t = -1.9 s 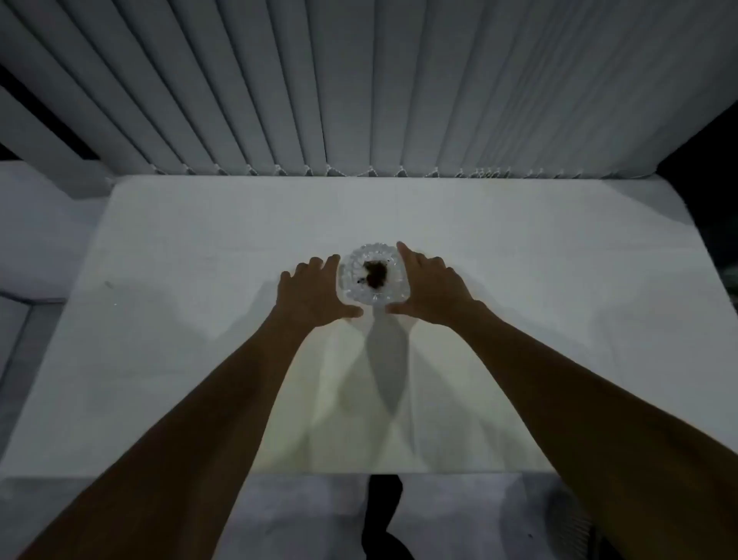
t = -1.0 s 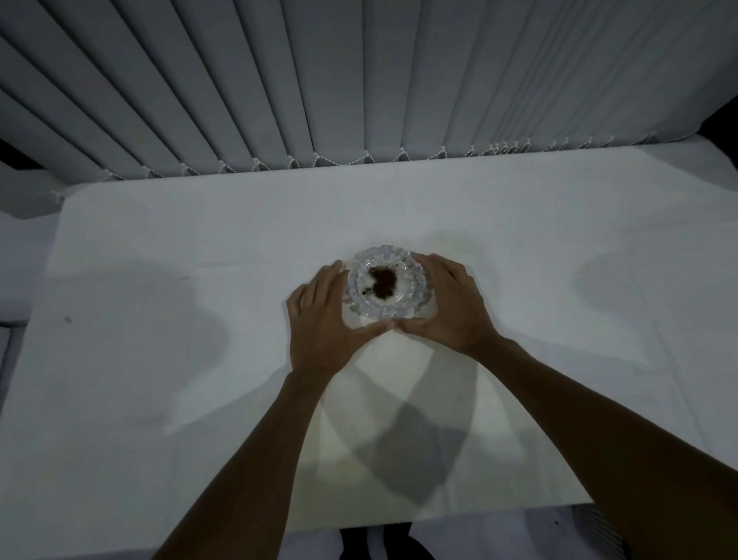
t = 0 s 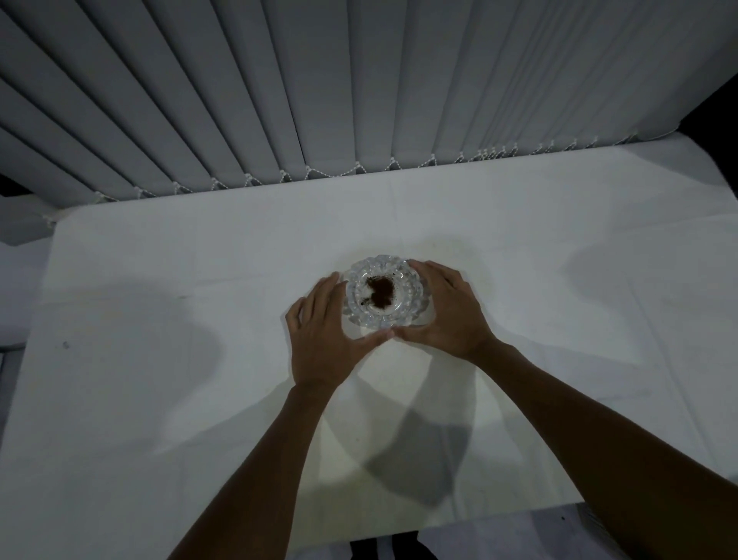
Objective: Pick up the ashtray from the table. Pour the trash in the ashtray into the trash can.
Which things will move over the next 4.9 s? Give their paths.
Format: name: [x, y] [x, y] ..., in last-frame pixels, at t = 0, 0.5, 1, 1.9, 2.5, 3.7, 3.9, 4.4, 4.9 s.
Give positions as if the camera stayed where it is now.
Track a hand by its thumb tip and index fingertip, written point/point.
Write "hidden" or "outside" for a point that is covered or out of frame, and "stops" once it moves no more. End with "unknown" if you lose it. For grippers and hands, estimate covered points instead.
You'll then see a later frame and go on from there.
clear glass ashtray: [384, 292] [390, 287] [546, 250] hidden hidden outside outside outside outside
left hand: [392, 326]/[341, 283] [403, 327]/[356, 273] [542, 313]/[488, 208] unknown
right hand: [389, 332]/[411, 263] [388, 323]/[405, 266] [534, 316]/[578, 236] unknown

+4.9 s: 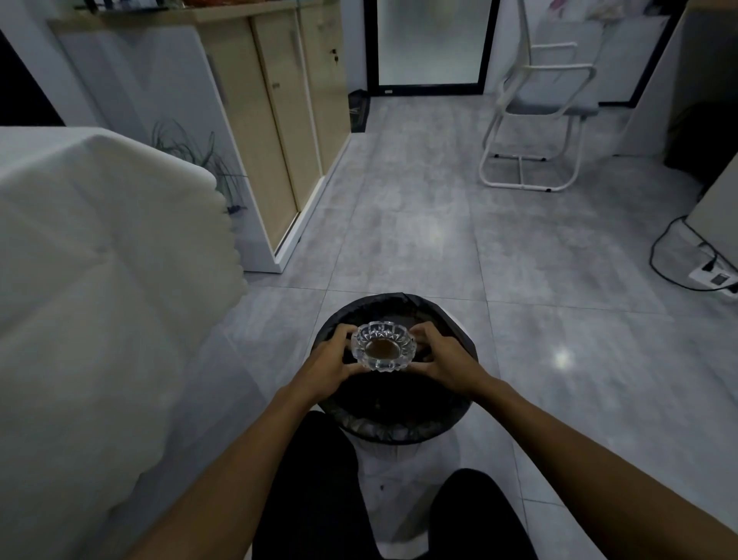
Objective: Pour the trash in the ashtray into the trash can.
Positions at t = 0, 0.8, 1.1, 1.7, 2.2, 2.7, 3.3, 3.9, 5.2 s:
clear glass ashtray: [383, 346] [390, 345] [389, 342] [376, 358] [370, 382] [371, 362] [365, 403] [354, 368] [365, 355]
left hand: [370, 368]/[361, 336] [375, 326]/[359, 357] [376, 325]/[359, 355] [373, 353]/[351, 380] [325, 347]/[311, 358] [326, 347]/[313, 362] [325, 348]/[310, 362] [354, 333]/[344, 323] [373, 378]/[366, 338]
right hand: [401, 366]/[410, 337] [411, 329]/[424, 358] [403, 336]/[413, 343] [372, 397]/[388, 331] [383, 413]/[367, 339] [375, 396]/[377, 324] [384, 424]/[357, 357] [354, 399]/[349, 323] [369, 392]/[372, 347]

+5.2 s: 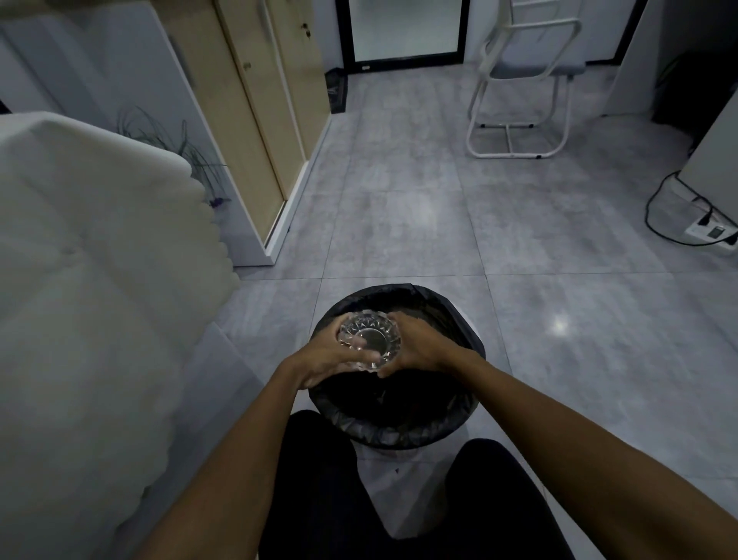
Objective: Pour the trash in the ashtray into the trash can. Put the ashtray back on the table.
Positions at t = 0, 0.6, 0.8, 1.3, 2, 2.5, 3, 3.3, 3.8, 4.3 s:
clear glass ashtray: [369, 339] [373, 305] [373, 265] outside hidden hidden hidden hidden hidden hidden
left hand: [379, 363]/[368, 322] [374, 346]/[358, 285] [371, 315]/[356, 252] outside unknown
right hand: [377, 377]/[375, 331] [369, 340]/[373, 282] [365, 291]/[373, 243] outside unknown

